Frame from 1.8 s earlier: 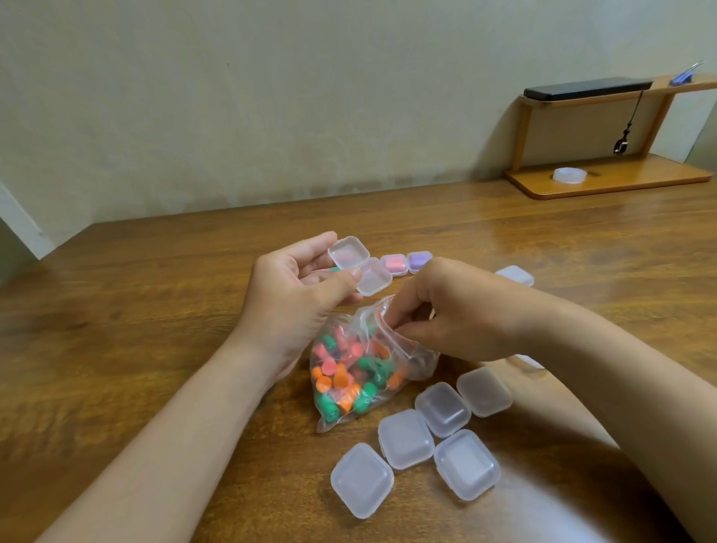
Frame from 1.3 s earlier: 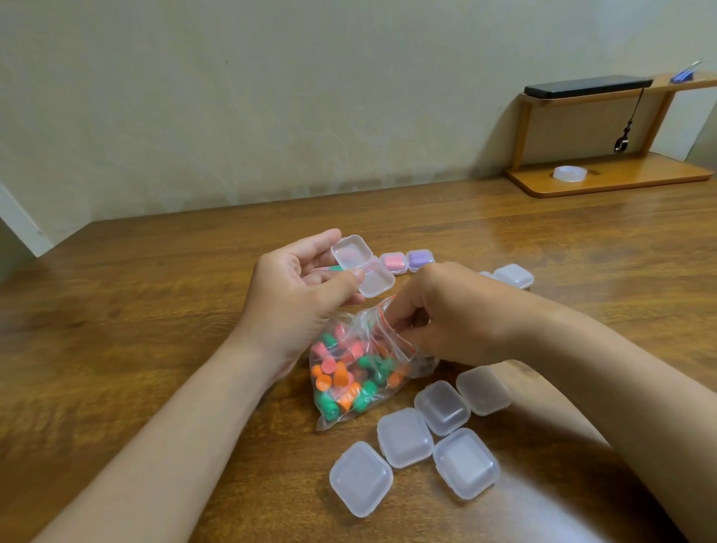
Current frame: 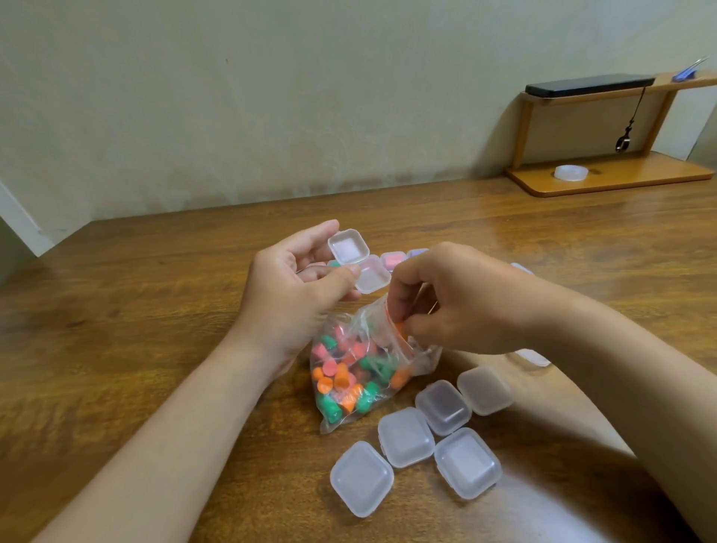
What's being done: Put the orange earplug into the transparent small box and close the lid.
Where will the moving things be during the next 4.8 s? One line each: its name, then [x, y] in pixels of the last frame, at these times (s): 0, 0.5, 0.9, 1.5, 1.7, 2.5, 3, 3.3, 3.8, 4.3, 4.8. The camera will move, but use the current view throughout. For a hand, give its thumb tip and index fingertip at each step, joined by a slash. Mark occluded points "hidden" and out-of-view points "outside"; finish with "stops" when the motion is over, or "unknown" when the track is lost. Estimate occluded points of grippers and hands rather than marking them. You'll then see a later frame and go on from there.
small transparent box: [360, 262] [373, 269] [375, 269] [372, 270] [371, 271] [372, 278] [372, 280] [372, 280] [365, 276] [360, 275] [356, 273]
orange earplug: [402, 329] [395, 269] [382, 273] [380, 282] [379, 285] [376, 286] [377, 288] [377, 288] [372, 283] [367, 282] [363, 280]
left hand: [355, 274]/[333, 224] [368, 281]/[354, 227] [375, 283]/[367, 235] [381, 282]/[370, 242] [374, 284]/[366, 244] [376, 292]/[360, 249] [376, 293]/[362, 248] [377, 292]/[361, 249] [370, 287]/[353, 246] [366, 286]/[350, 245] [361, 282]/[343, 243]
right hand: [407, 321]/[393, 323] [398, 266]/[385, 255] [388, 277]/[377, 258] [381, 287]/[369, 261] [383, 283]/[371, 261] [417, 351]/[409, 360] [410, 350]/[436, 365] [404, 341]/[410, 353] [400, 330]/[383, 331] [405, 323]/[390, 333] [403, 313]/[402, 301]

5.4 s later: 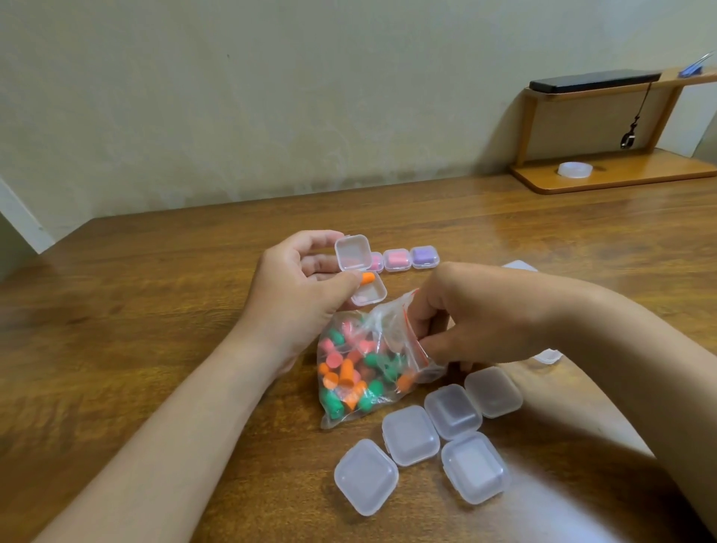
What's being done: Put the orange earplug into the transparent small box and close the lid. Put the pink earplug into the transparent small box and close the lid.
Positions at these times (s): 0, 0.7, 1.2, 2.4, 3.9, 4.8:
small transparent box: [361, 270] [362, 272] [358, 268] [368, 253] [382, 257] [331, 290]
orange earplug: [367, 277] [369, 280] [366, 274] [376, 261] [379, 256] [330, 287]
orange earplug: [406, 381] [406, 381] [416, 316] [381, 267] [382, 261] [324, 293]
left hand: [364, 280]/[348, 240] [365, 282]/[350, 243] [364, 276]/[346, 237] [368, 260]/[367, 241] [375, 266]/[377, 244] [259, 275]/[274, 268]
right hand: [418, 344]/[424, 361] [414, 366]/[435, 376] [416, 306]/[415, 308] [394, 255]/[392, 259] [388, 257]/[378, 242] [352, 283]/[334, 281]

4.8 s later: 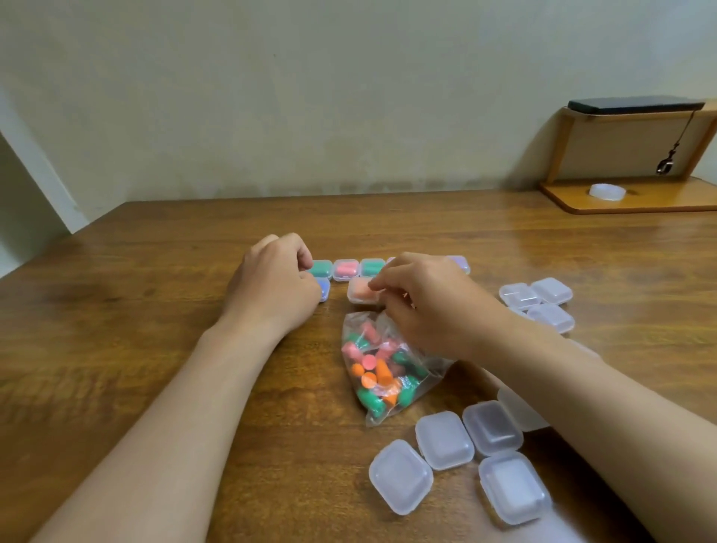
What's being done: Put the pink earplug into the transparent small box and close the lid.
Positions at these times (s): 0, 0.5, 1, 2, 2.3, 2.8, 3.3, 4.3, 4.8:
small transparent box: [364, 291] [346, 294] [341, 291] hidden hidden hidden hidden hidden [365, 287]
small transparent box: [519, 296] [519, 296] [519, 296] hidden hidden hidden hidden [425, 257] [420, 263]
orange earplug: [363, 288] [346, 291] [341, 287] hidden hidden hidden hidden hidden hidden
orange earplug: [364, 293] [346, 296] [341, 293] hidden hidden hidden hidden hidden hidden
left hand: [294, 270]/[309, 264] [293, 271]/[307, 270] [297, 269]/[313, 272] [364, 264]/[376, 265] [404, 277]/[410, 278] [412, 284]/[416, 281] [413, 284]/[417, 281] [423, 268]/[422, 246] [419, 278]/[419, 248]
right hand: [385, 286]/[367, 282] [378, 295]/[348, 280] [373, 298]/[341, 274] [468, 262]/[442, 245] [490, 281]/[473, 262] [496, 295]/[490, 271] [472, 296]/[475, 277] [432, 260]/[420, 230] [430, 280]/[414, 245]

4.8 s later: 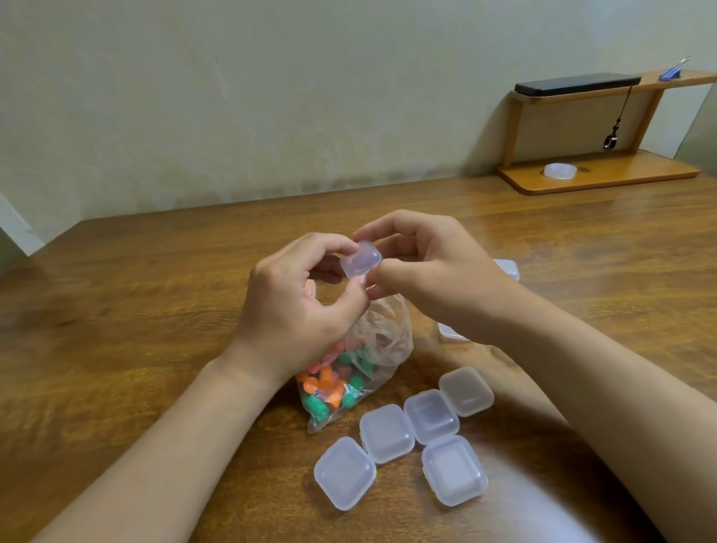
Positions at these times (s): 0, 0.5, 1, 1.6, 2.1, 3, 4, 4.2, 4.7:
small transparent box: [361, 260] [356, 257] [362, 259] [345, 265] [338, 270] [344, 274] [352, 274] stops
left hand: [361, 274]/[359, 244] [361, 281]/[351, 218] [359, 267]/[362, 250] [313, 240]/[323, 226] [329, 265]/[327, 242] [333, 279]/[333, 239] [352, 274]/[355, 235] [356, 270]/[364, 240] [368, 291]/[351, 231]
right hand: [374, 275]/[356, 242] [365, 256]/[356, 230] [367, 264]/[352, 237] [381, 296]/[339, 237] [389, 321]/[377, 324] [384, 309]/[378, 315] [369, 276]/[346, 250] [370, 278]/[346, 232] [394, 273]/[376, 258]

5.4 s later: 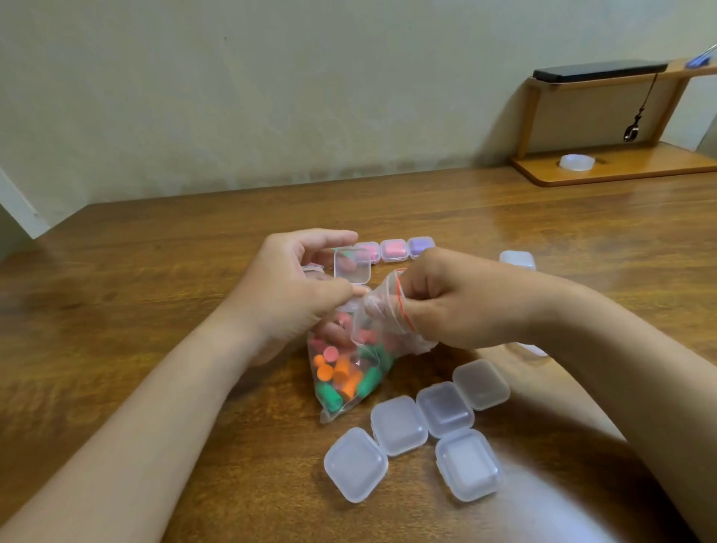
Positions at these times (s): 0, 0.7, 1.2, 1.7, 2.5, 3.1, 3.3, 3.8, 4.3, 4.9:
small transparent box: [354, 275] [346, 278] [343, 276] [343, 269] [349, 246] [364, 241] [367, 245] [369, 257] [367, 254] [355, 284]
pink earplug: [362, 290] [359, 291] [356, 289] [358, 284] [358, 252] [372, 250] [370, 246] [371, 255] [368, 252] [358, 281]
pink earplug: hidden hidden hidden [389, 262] [367, 260] [376, 255] [373, 250] [373, 260] [370, 257] [360, 286]
clear zip bag of earplugs: [362, 346] [356, 350] [354, 346] [368, 331] stops
left hand: [355, 295]/[365, 239] [353, 287]/[359, 239] [351, 283]/[355, 233] [360, 284]/[354, 229] [372, 262]/[353, 214] [371, 255]/[366, 215] [366, 252]/[367, 221] [368, 262]/[373, 239] [354, 263]/[365, 229] [295, 264]/[318, 273]
right hand: [393, 303]/[427, 330] [364, 353]/[391, 355] [364, 336]/[402, 346] [394, 256]/[391, 267] [379, 248]/[386, 271] [377, 249]/[372, 199] [372, 249]/[369, 231] [376, 255]/[365, 243] [378, 254]/[370, 238] [368, 276]/[357, 264]

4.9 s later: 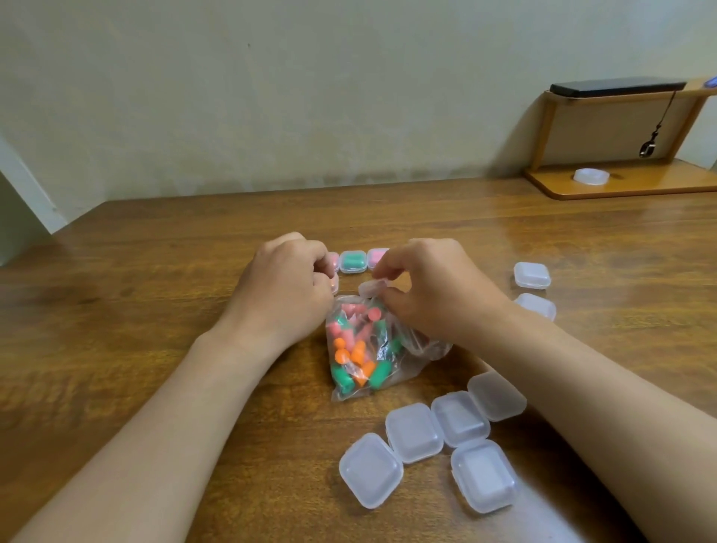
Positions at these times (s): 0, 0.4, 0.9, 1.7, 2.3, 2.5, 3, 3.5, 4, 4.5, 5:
small transparent box: [373, 289] [359, 283] [349, 281] [359, 279] stops
small transparent box: [532, 274] [532, 274] [532, 274] [532, 274] [484, 265] [465, 262] [405, 251] [403, 237] [400, 234] [397, 246] [375, 245]
pink earplug: [373, 287] [362, 280] [352, 278] hidden hidden hidden hidden [356, 276] [356, 276] [356, 276] hidden
pink earplug: [374, 291] [362, 285] [352, 283] hidden hidden hidden hidden [356, 280] [356, 280] [356, 280] hidden
left hand: [311, 267]/[334, 277] [309, 271]/[336, 283] [311, 272]/[337, 282] [338, 267]/[356, 272] [393, 274]/[401, 271] [393, 274]/[399, 273] [410, 275]/[389, 242] [395, 256]/[385, 231] [387, 248]/[389, 230] [386, 254]/[386, 228] [339, 223]/[351, 206]
right hand: [383, 281]/[372, 270] [388, 283]/[357, 269] [387, 294]/[346, 260] [409, 256]/[382, 247] [491, 286]/[499, 270] [488, 278]/[488, 255] [408, 250]/[390, 241] [423, 241]/[392, 230] [414, 252]/[394, 227] [407, 268]/[394, 240] [417, 270]/[399, 244]

